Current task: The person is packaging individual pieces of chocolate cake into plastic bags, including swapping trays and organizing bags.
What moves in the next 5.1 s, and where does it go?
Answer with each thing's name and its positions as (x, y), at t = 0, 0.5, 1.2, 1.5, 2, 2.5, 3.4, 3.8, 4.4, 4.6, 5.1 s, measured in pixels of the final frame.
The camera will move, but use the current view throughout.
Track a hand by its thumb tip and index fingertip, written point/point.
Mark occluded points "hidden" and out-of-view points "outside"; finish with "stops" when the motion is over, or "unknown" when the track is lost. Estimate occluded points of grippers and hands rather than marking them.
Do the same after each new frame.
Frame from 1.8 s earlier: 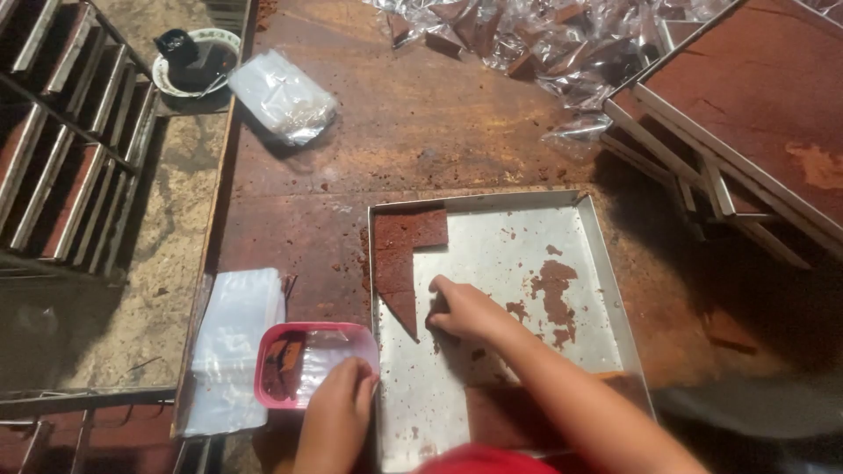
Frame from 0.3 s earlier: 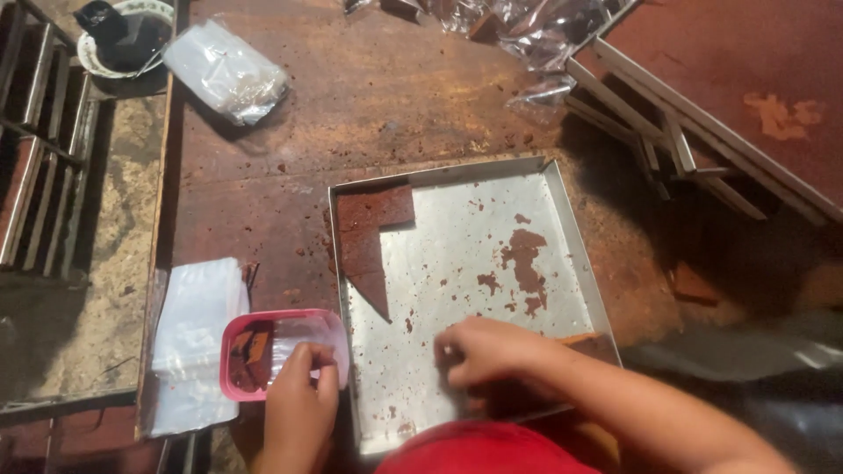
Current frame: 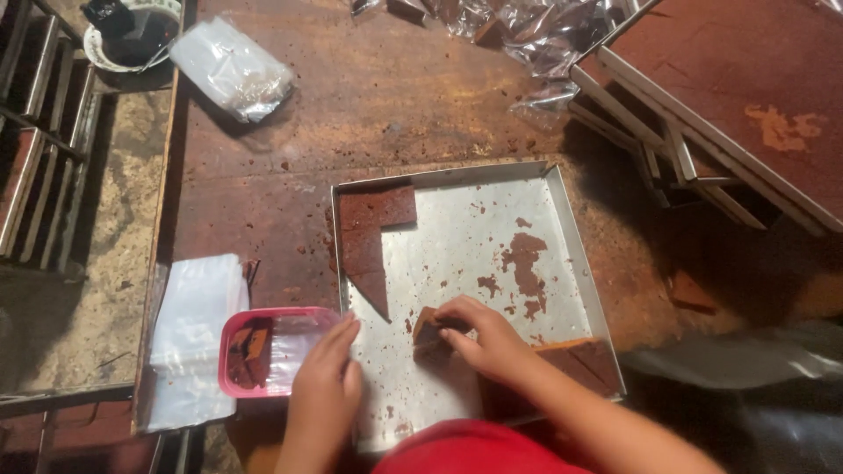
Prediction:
triangular chocolate cake slice: (428, 324) (435, 269) hidden hidden hidden hidden hidden hidden hidden hidden hidden
triangular chocolate cake slice: (432, 352) (432, 352) (422, 319) (414, 338) hidden hidden hidden hidden hidden hidden hidden
triangular chocolate cake slice: hidden hidden hidden hidden hidden (447, 336) (447, 336) (442, 328) (526, 242) hidden hidden
triangular chocolate cake slice: hidden hidden hidden hidden hidden hidden hidden hidden hidden (525, 351) (452, 320)
left hand: (348, 366)/(357, 322) (392, 360)/(393, 344) (367, 362)/(372, 312) (408, 356)/(415, 309) (336, 361)/(333, 362) (323, 366)/(334, 330) (335, 370)/(336, 368) (356, 366)/(364, 325) (327, 360)/(333, 338) (346, 352)/(336, 358) (380, 347)/(383, 327)
right hand: (443, 333)/(432, 321) (462, 306)/(454, 314) (432, 312)/(429, 308) (415, 349)/(406, 331) (467, 351)/(514, 370) (469, 331)/(451, 300) (466, 306)/(445, 272) (443, 342)/(431, 322) (509, 282)/(516, 254) (517, 368)/(536, 355) (475, 335)/(479, 336)

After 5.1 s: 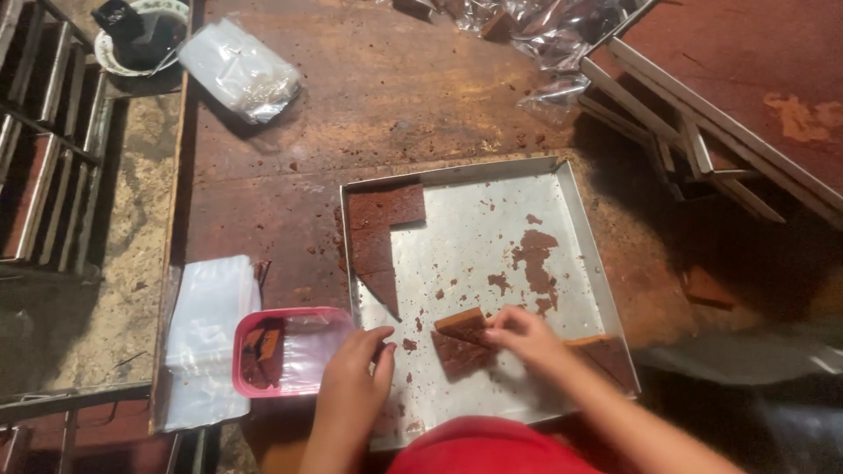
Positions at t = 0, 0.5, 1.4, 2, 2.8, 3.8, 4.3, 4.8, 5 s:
triangular chocolate cake slice: (462, 324) (418, 340) hidden hidden hidden hidden hidden hidden hidden
triangular chocolate cake slice: (458, 357) (453, 348) (441, 329) (464, 270) hidden hidden hidden hidden hidden
triangular chocolate cake slice: hidden (605, 360) (605, 360) (547, 342) (489, 325) (477, 273) hidden hidden hidden
triangular chocolate cake slice: hidden (590, 378) (590, 378) (590, 378) (590, 378) (590, 378) (463, 332) (389, 340) (394, 328)
left hand: (390, 352)/(393, 331) (409, 354)/(405, 303) (343, 360)/(348, 338) (375, 359)/(376, 335) (379, 367)/(385, 356) (393, 350)/(381, 330) (344, 366)/(355, 343) (394, 348)/(390, 294) (384, 346)/(381, 300)
right hand: (485, 338)/(490, 340) (438, 369)/(416, 333) (455, 345)/(429, 317) (517, 313)/(485, 264) (502, 342)/(504, 335) (496, 300)/(468, 257) (468, 346)/(450, 314) (422, 344)/(402, 342) (414, 346)/(398, 330)

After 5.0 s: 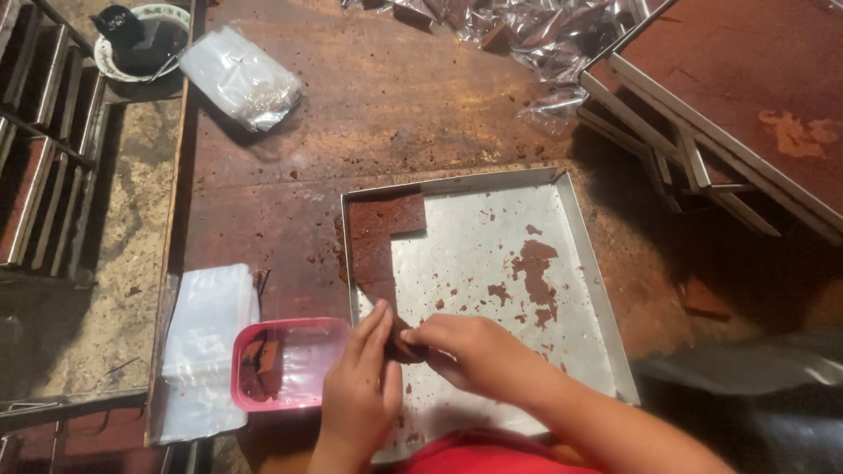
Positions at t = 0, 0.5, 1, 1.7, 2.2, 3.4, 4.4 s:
triangular chocolate cake slice: (404, 221) (404, 221) (404, 221) (393, 224) (443, 327) hidden hidden
triangular chocolate cake slice: hidden hidden (413, 205) (399, 206) (447, 360) (440, 354) (377, 352)
left hand: (389, 358)/(386, 311) (388, 363)/(386, 311) (349, 389)/(350, 388) (352, 385)/(345, 386) (349, 378)/(346, 378) (342, 375)/(327, 349) (367, 367)/(370, 317)
right hand: (419, 358)/(404, 342) (405, 359)/(396, 343) (403, 249)/(429, 210) (403, 234)/(400, 213) (461, 349)/(452, 316) (455, 371)/(445, 344) (395, 369)/(372, 344)

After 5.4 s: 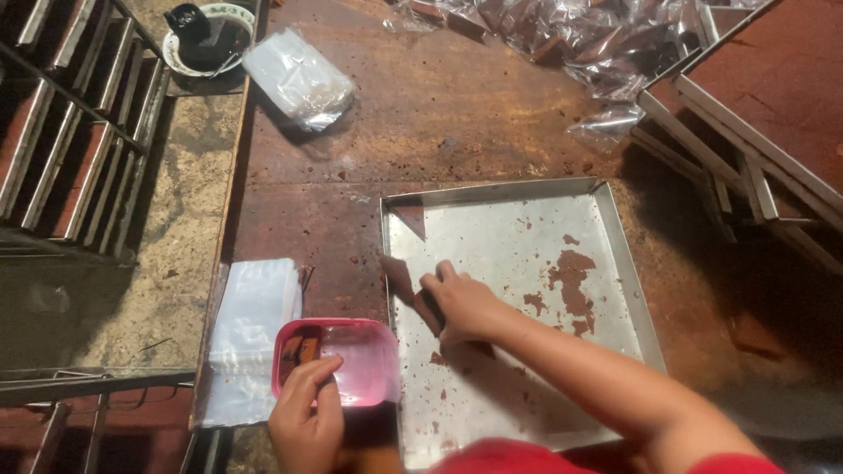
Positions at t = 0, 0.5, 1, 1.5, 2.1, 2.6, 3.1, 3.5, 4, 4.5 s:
metal tray full of chocolate cake: (784, 103) (784, 103) (784, 103) (784, 103) (784, 103) (784, 103) outside (826, 164) (661, 284) (546, 324)
bunch of cake edge scraps: (424, 305) (405, 220) (401, 217) (393, 208) (415, 264) (714, 282) hidden hidden hidden (731, 318)
left hand: (321, 381)/(340, 364) (325, 385)/(343, 371) (337, 381)/(354, 368) (339, 386)/(354, 376) (349, 380)/(366, 366) (338, 370)/(356, 360) (338, 381)/(357, 368) (334, 377)/(353, 364) (355, 367)/(371, 349) (375, 374)/(376, 363)
right hand: (449, 346)/(428, 294) (386, 239)/(404, 191) (382, 243)/(419, 195) (376, 254)/(404, 195) (413, 280)/(416, 259) (690, 303)/(718, 293) (749, 168)/(778, 158) (698, 257)/(718, 252) (584, 417)/(590, 411) (510, 451)/(536, 452)

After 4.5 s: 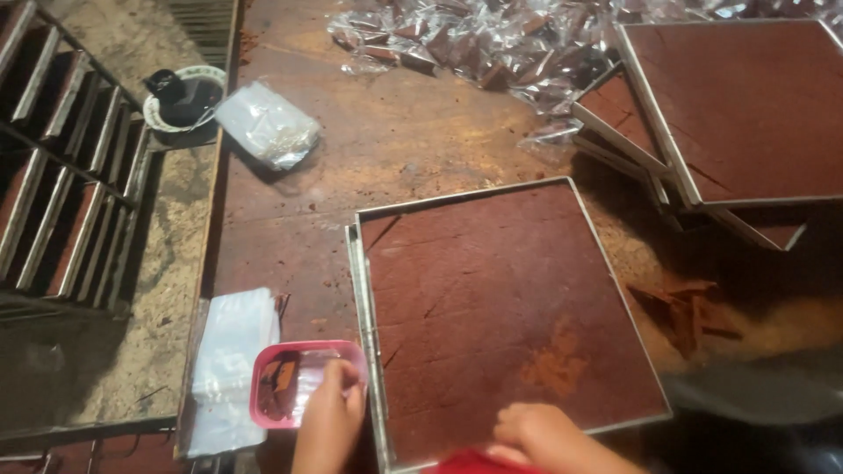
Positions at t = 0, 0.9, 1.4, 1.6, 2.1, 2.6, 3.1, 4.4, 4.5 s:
triangular chocolate cake slice: (378, 229) (375, 264) (384, 249) hidden hidden hidden hidden hidden hidden
triangular chocolate cake slice: hidden hidden hidden hidden (436, 274) (467, 301) (446, 373) (518, 319) (518, 319)
triangular chocolate cake slice: hidden hidden hidden hidden (434, 282) (460, 314) (460, 314) (431, 378) (429, 380)
small clear plastic bag: hidden hidden hidden hidden hidden (332, 378) (426, 362) (505, 304) (505, 304)
small clear plastic bag: hidden hidden hidden hidden hidden hidden hidden (393, 355) (421, 358)
left hand: (353, 391)/(354, 380) (340, 390)/(344, 344) (388, 389)/(363, 364) (376, 400)/(360, 388) (347, 403)/(358, 373) (363, 402)/(367, 358) (409, 400)/(422, 384) (399, 391)/(412, 348) (423, 391)/(427, 345)
right hand: (485, 451)/(511, 451) (395, 274)/(358, 260) (391, 249)/(378, 219) (412, 246)/(382, 238) (466, 288)/(445, 255) (485, 320)/(480, 301) (478, 362)/(445, 362) (460, 401)/(439, 383) (451, 402)/(422, 360)

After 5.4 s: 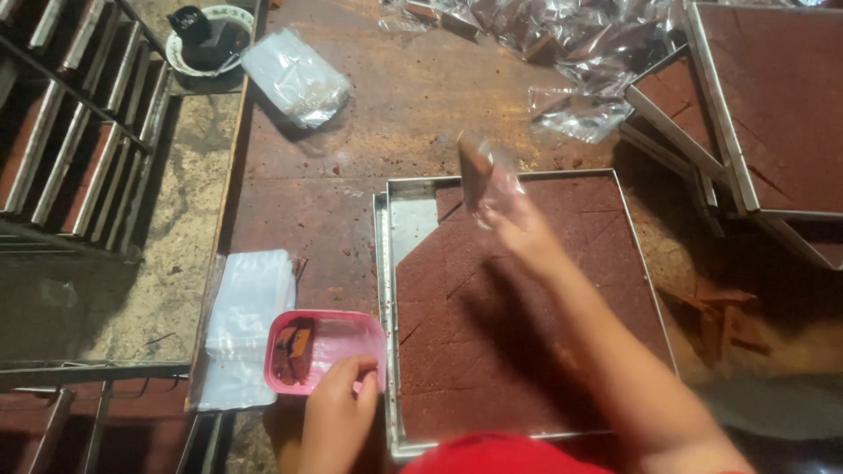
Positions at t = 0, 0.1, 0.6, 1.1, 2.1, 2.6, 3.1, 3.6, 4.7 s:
triangular chocolate cake slice: (474, 169) (456, 155) stops
triangular chocolate cake slice: (421, 257) (421, 257) (419, 284) (446, 349) hidden hidden hidden hidden hidden
triangular chocolate cake slice: hidden hidden hidden (414, 279) (419, 320) hidden hidden hidden hidden
triangular chocolate cake slice: hidden hidden hidden hidden hidden (435, 286) (416, 323) hidden hidden
small clear plastic bag: (487, 182) (446, 179) (442, 156) stops
left hand: (368, 379)/(375, 367) (369, 380)/(376, 369) (371, 367)/(380, 331) (411, 368)/(416, 358) (425, 390)/(444, 353) (372, 374)/(381, 358) (424, 385)/(446, 350) (372, 367)/(378, 362) (366, 369)/(374, 340)
right hand: (482, 212)/(486, 168) (421, 244)/(413, 218) (444, 288)/(426, 274) (469, 320)/(445, 331) (430, 335)/(420, 309) (437, 280)/(440, 284) (444, 335)/(436, 303) (425, 332)/(420, 315) (431, 329)/(401, 300)

